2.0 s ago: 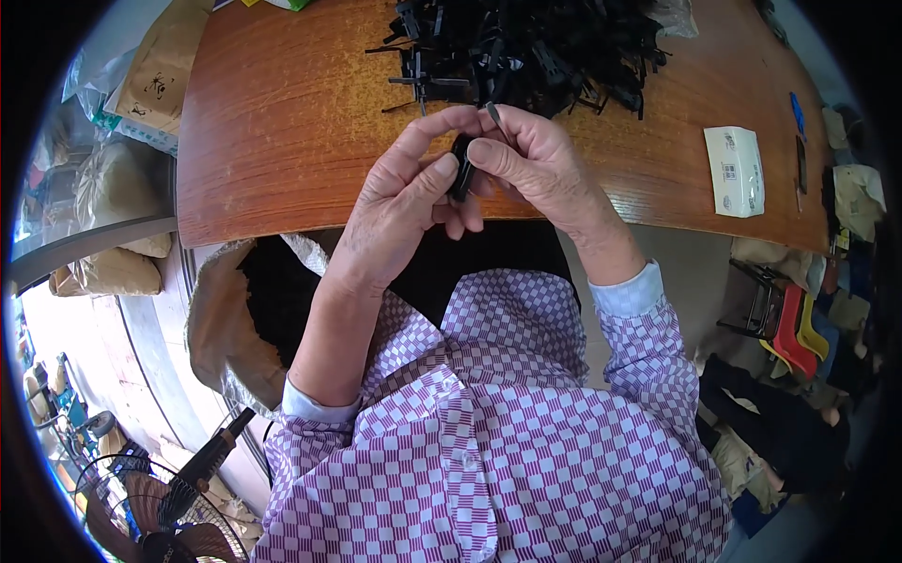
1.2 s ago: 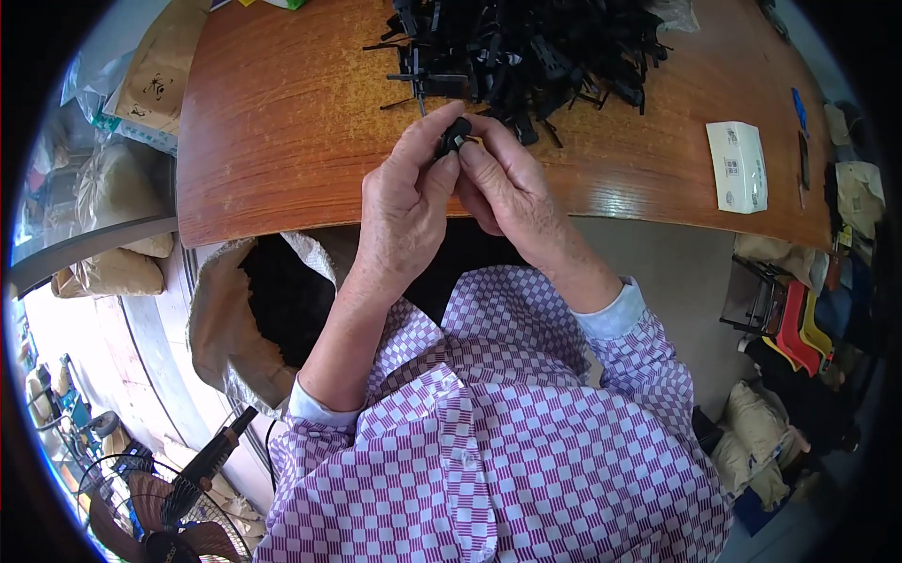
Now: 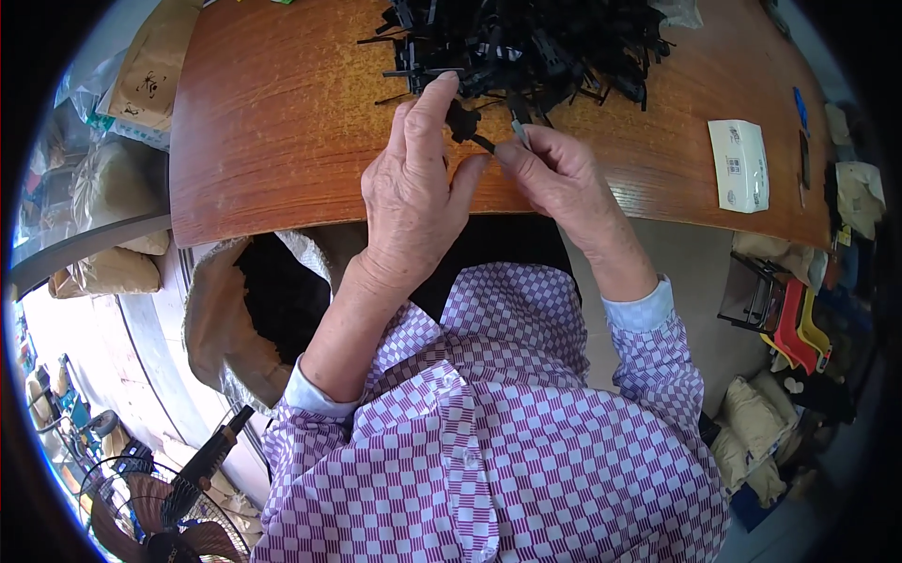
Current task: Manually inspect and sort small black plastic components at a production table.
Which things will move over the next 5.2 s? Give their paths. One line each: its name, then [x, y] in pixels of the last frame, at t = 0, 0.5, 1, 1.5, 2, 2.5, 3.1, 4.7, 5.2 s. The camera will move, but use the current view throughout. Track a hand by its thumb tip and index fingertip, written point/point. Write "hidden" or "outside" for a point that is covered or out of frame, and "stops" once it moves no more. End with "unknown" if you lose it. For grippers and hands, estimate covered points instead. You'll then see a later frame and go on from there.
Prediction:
small metal blade: [520, 132] [476, 146] [452, 147] [468, 147] [496, 135] [483, 121] [496, 138] hidden hidden
black plastic component: hidden hidden hidden hidden [421, 199] [415, 234] hidden hidden hidden
black plastic component: [464, 124] [433, 153] [423, 150] [452, 155] [429, 134] [454, 169] [474, 174] hidden hidden
left hand: [469, 160]/[442, 80] [433, 171]/[428, 109] [442, 163]/[431, 117] [466, 167]/[461, 131] [429, 128]/[438, 101] [436, 163]/[459, 117] [484, 194]/[485, 143] [254, 297]/[252, 270] [274, 267]/[266, 251]
right hand: [501, 149]/[496, 164] [457, 162]/[461, 185] [461, 153]/[451, 154] [474, 156]/[465, 154] [498, 143]/[474, 146] [477, 146]/[443, 133] [485, 164]/[475, 155] [643, 149]/[632, 142] [656, 188]/[651, 180]

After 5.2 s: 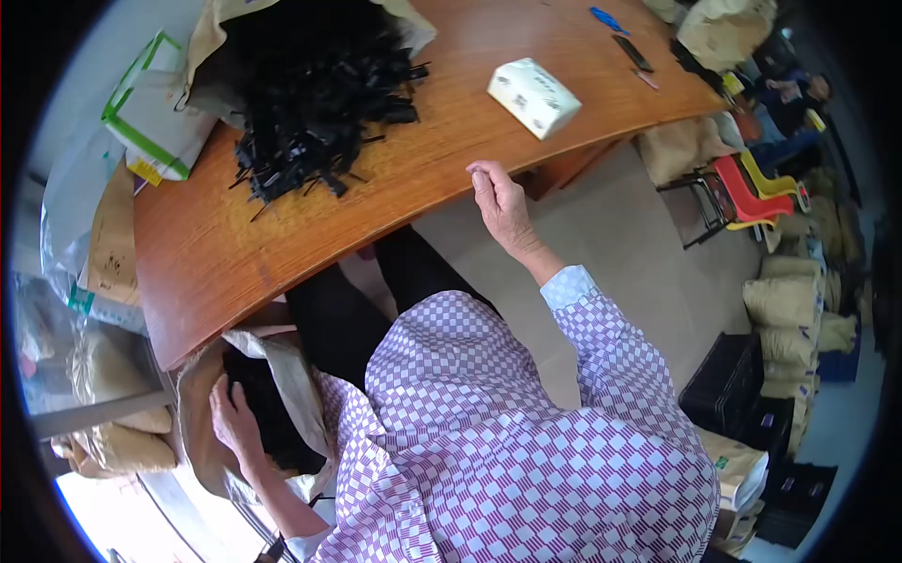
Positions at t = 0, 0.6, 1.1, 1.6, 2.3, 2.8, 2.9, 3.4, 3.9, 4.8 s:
yellow and white drink carton: [144, 169] [144, 169] [144, 169] [144, 169] [144, 169] [144, 169] [102, 165] [99, 203] [100, 211] [151, 203]
left hand: [232, 387]/[224, 377] [306, 341]/[303, 331] [315, 347]/[315, 342] [304, 340]/[304, 337] [236, 278]/[231, 272] [162, 180]/[134, 176] [163, 166]/[140, 151] [150, 215]/[137, 194] [167, 249]/[140, 172] [169, 231]/[154, 232]
right hand: [478, 173]/[474, 170] [427, 262]/[426, 255] [160, 192]/[168, 165] [166, 199]/[174, 168] [317, 221]/[321, 214] [323, 242]/[327, 236] [329, 238]/[332, 232] [334, 235]/[334, 231] [321, 228]/[325, 225] [484, 526]/[643, 544]

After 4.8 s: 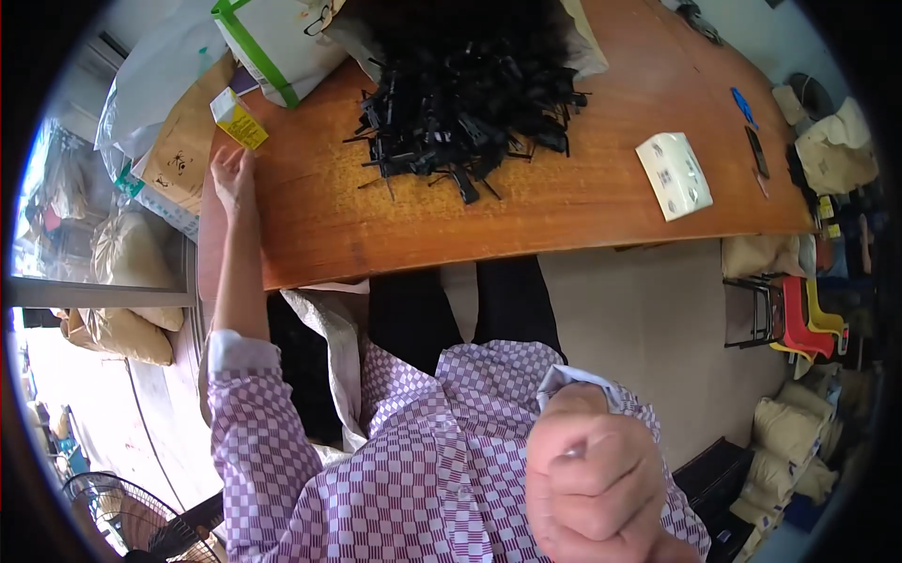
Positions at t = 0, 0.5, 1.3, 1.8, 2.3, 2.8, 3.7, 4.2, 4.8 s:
small metal blade: hidden hidden [564, 297] [545, 289] [549, 289] [549, 287] [549, 284] [550, 285] hidden
left hand: [248, 151]/[229, 145] [263, 161]/[259, 155] [269, 162]/[270, 157] stops
right hand: outside [587, 323]/[591, 306] [552, 299]/[543, 299] [537, 295]/[529, 295] [540, 294]/[534, 292] [542, 293]/[535, 290] [540, 291]/[530, 291] [542, 290]/[528, 287] [680, 230]/[671, 229]

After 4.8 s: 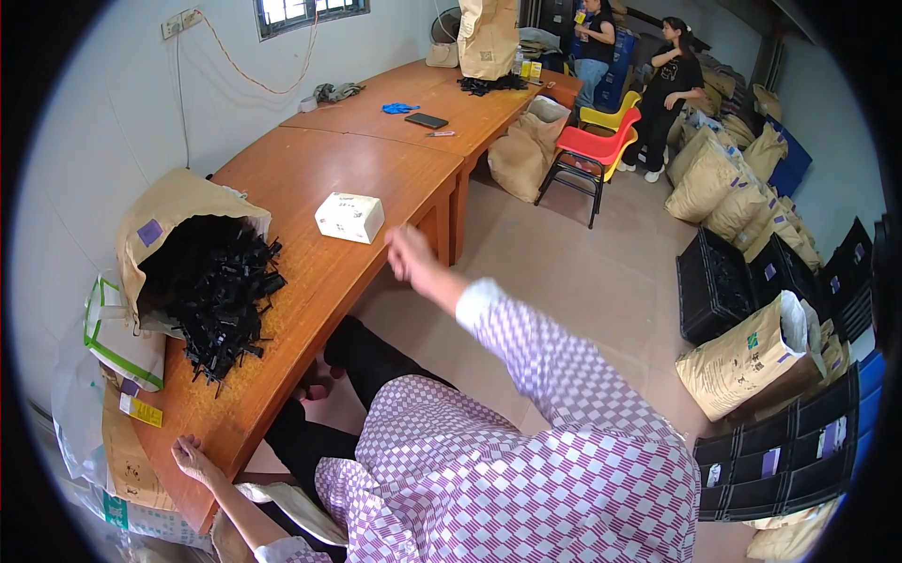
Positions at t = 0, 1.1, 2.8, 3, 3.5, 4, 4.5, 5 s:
black plastic component: hidden [264, 342] [275, 362] [277, 364] [271, 370] [259, 388] hidden hidden
left hand: [177, 437]/[183, 437] [202, 440]/[207, 443] [275, 364]/[256, 356] [273, 372]/[262, 360] [269, 377]/[260, 366] [258, 393]/[250, 387] [241, 381]/[246, 390] [316, 405]/[318, 412]
right hand: [393, 232]/[390, 240] [305, 275]/[303, 266] [279, 333]/[281, 324] [285, 326]/[287, 319] [275, 351]/[276, 345] [282, 321]/[288, 318] [258, 383]/[253, 366] [305, 403]/[312, 405]

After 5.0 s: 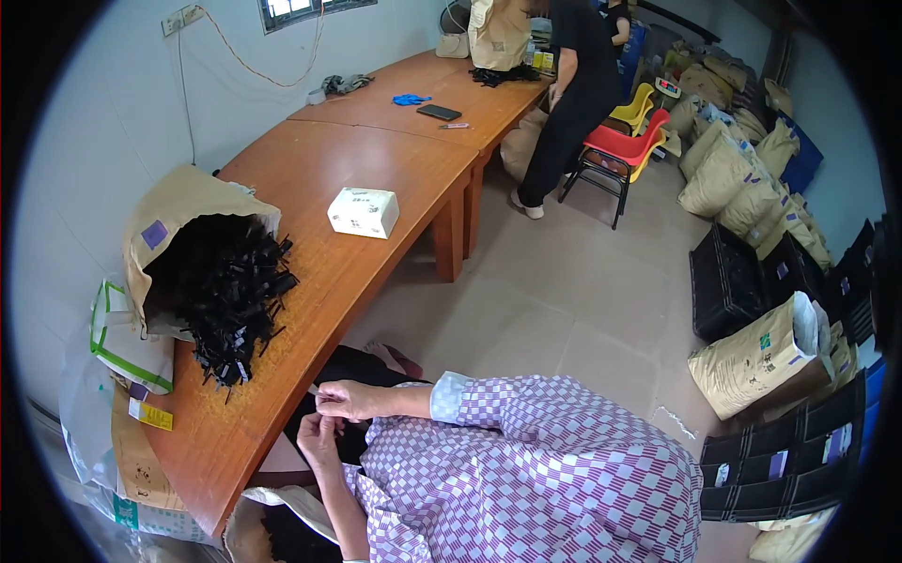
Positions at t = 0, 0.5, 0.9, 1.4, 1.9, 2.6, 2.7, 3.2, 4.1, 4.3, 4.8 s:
small metal blade: [324, 398] [352, 410] [349, 407] [348, 410] [346, 413] [346, 423] [344, 422] [340, 420] [332, 416] [330, 419] [338, 420]
left hand: [326, 412]/[329, 418] [362, 429]/[349, 421] [361, 429]/[344, 418] [366, 435]/[341, 410] [356, 421]/[337, 404] [353, 431]/[338, 423] [349, 431]/[335, 421] [318, 437]/[312, 406] [337, 427]/[318, 407] [338, 427]/[318, 409] [345, 433]/[330, 413]
right hand: [316, 411]/[323, 412] [349, 420]/[359, 424] [348, 419]/[362, 425] [342, 420]/[357, 419] [336, 403]/[344, 414] [351, 424]/[354, 423] [347, 423]/[348, 422] [331, 417]/[319, 418] [332, 413]/[324, 418] [331, 414]/[321, 417] [340, 417]/[332, 424]

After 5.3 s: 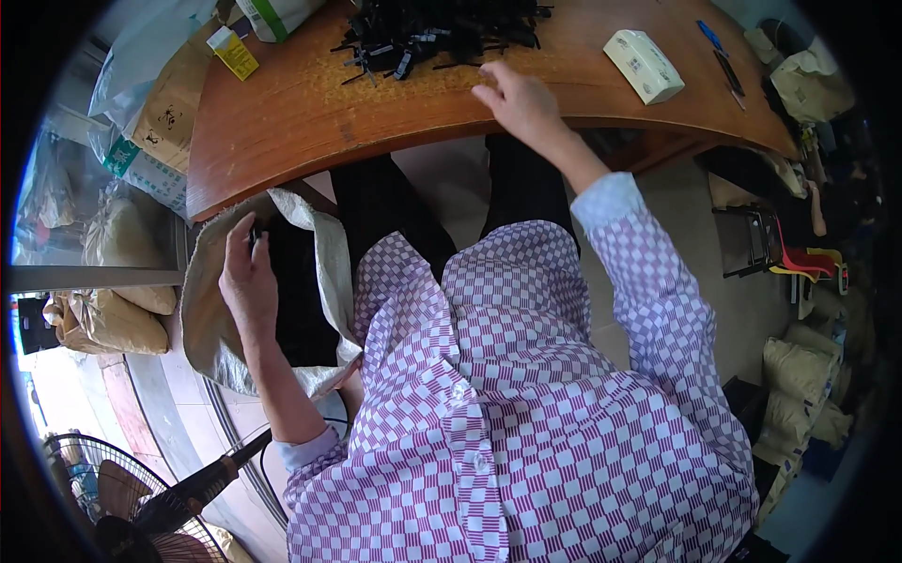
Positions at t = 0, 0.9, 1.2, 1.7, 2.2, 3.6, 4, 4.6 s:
small metal blade: [483, 144] [493, 62] [473, 122] [463, 152] [451, 184] [471, 188] [450, 203] [417, 205]
black plastic component: hidden [464, 59] [432, 115] [442, 168] [450, 178] [446, 217] [431, 213] [407, 214]
left hand: [262, 241]/[251, 218] [412, 125]/[405, 116] [418, 119]/[430, 107] [443, 180]/[440, 147] [449, 196]/[452, 164] [444, 218]/[444, 184] [443, 226]/[438, 199] [417, 223]/[409, 201]
right hand: [475, 89]/[486, 75] [486, 74]/[495, 83] [463, 137]/[462, 135] [480, 179]/[468, 166] [460, 187]/[442, 171] [458, 205]/[451, 210] [452, 213]/[446, 227] [424, 210]/[418, 211]

